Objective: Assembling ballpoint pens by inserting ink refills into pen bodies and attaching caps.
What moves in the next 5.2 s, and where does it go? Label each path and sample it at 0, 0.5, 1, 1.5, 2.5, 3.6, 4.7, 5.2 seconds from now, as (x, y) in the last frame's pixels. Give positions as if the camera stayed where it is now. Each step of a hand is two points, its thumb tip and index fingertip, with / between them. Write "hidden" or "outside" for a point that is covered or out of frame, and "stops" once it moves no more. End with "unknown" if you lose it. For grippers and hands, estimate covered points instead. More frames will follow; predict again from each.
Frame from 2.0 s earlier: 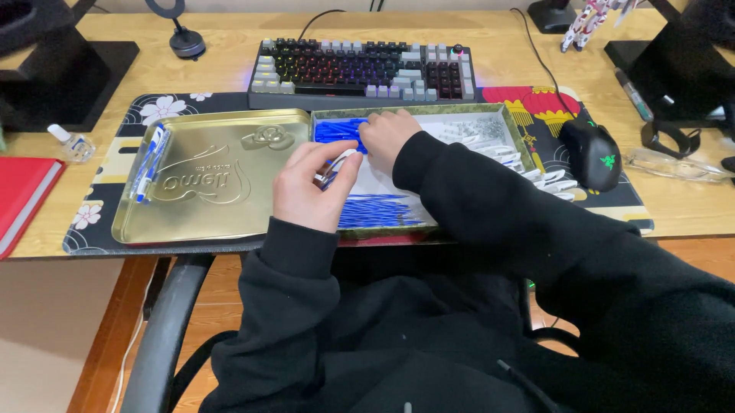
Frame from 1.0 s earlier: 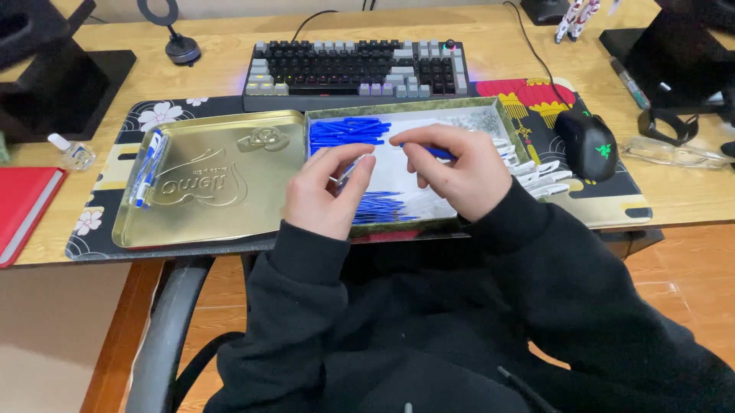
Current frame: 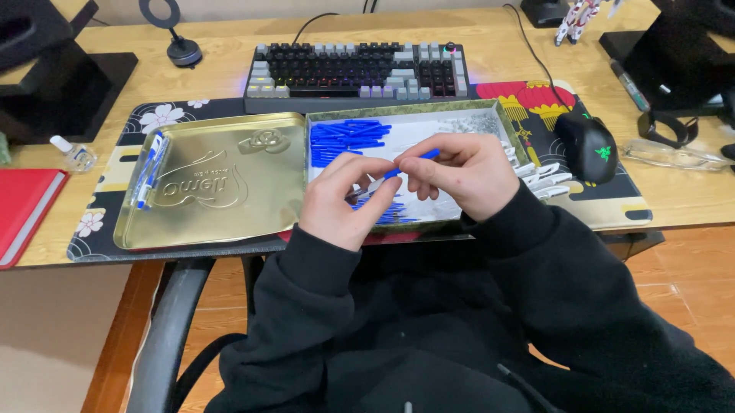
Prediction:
clear pen with white clip and blue refill: (367, 189) (368, 185) (368, 188) (360, 185) (364, 187) (388, 166) (229, 167) (212, 166)
blue plastic pen plunger: (412, 163) (419, 156) (416, 164) (403, 157) (397, 166) (412, 140) (236, 149) (228, 148)
left hand: (395, 179)/(394, 168) (391, 175)/(390, 163) (394, 178)/(395, 166) (383, 174)/(383, 164) (389, 175)/(388, 165) (385, 173)/(383, 165) (213, 170)/(221, 164) (209, 173)/(214, 163)
right hand: (403, 164)/(400, 163) (409, 155)/(406, 154) (401, 169)/(400, 164) (419, 146)/(408, 142) (406, 162)/(401, 153) (434, 147)/(420, 118) (423, 171)/(396, 146) (420, 176)/(393, 143)

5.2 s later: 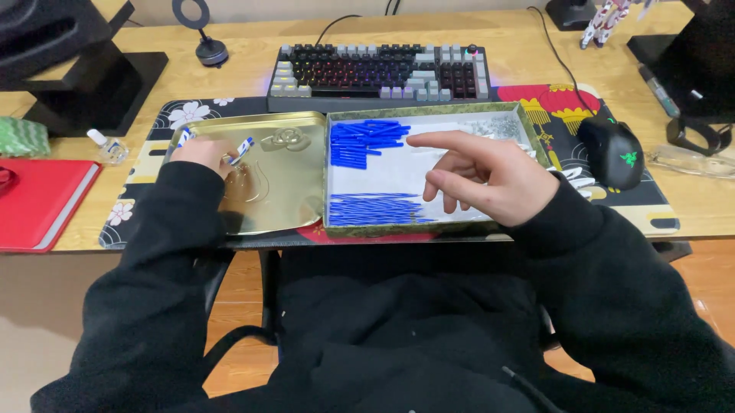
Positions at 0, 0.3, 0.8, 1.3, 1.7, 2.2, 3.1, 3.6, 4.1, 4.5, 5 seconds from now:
clear pen with white clip and blue refill: (237, 155) (220, 156) (209, 174) (198, 142) (183, 154) stops
empty clear pen barrel with white clip: hidden hidden hidden hidden hidden hidden (402, 136) (391, 101) (398, 104) stops
left hand: (230, 166)/(234, 156) (225, 158)/(220, 157) (214, 155)/(210, 159) (204, 159)/(195, 160) (209, 151)/(195, 159) (218, 146)/(200, 148) (388, 166)/(396, 149) (373, 155)/(383, 140) stops
right hand: (437, 172)/(411, 138) (436, 174)/(410, 147) (450, 173)/(428, 163) (457, 184)/(453, 165) (458, 171)/(457, 164) (462, 166)/(464, 165) (441, 97)/(436, 98) (487, 116)/(493, 120) (502, 119)/(497, 120) stops

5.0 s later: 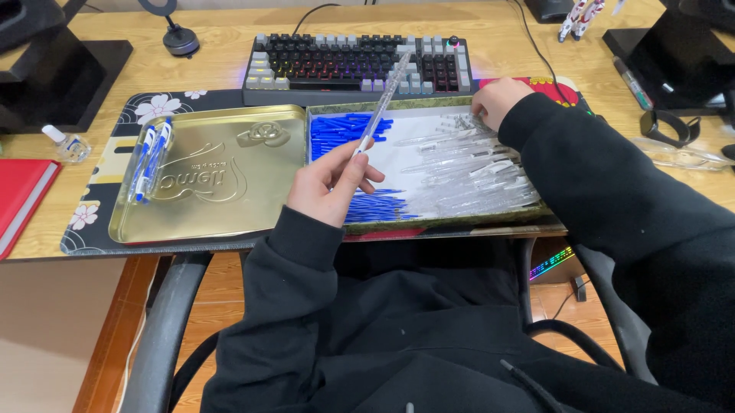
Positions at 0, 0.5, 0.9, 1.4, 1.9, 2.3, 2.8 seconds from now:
empty clear pen barrel with white clip: (382, 107) (390, 109) (389, 110) (372, 98) (286, 128) (339, 159) (361, 169)
left hand: (362, 156)/(374, 139) (367, 159)/(376, 145) (366, 160)/(375, 144) (346, 148)/(351, 130) (275, 126)/(284, 118) (365, 163)/(342, 158) (385, 167)/(363, 159)
right hand: (487, 114)/(477, 114) (483, 107)/(502, 107) (491, 110)/(500, 107) (489, 84)/(492, 99) (462, 71)/(456, 75) (409, 95)/(408, 108) (383, 146)/(376, 141)

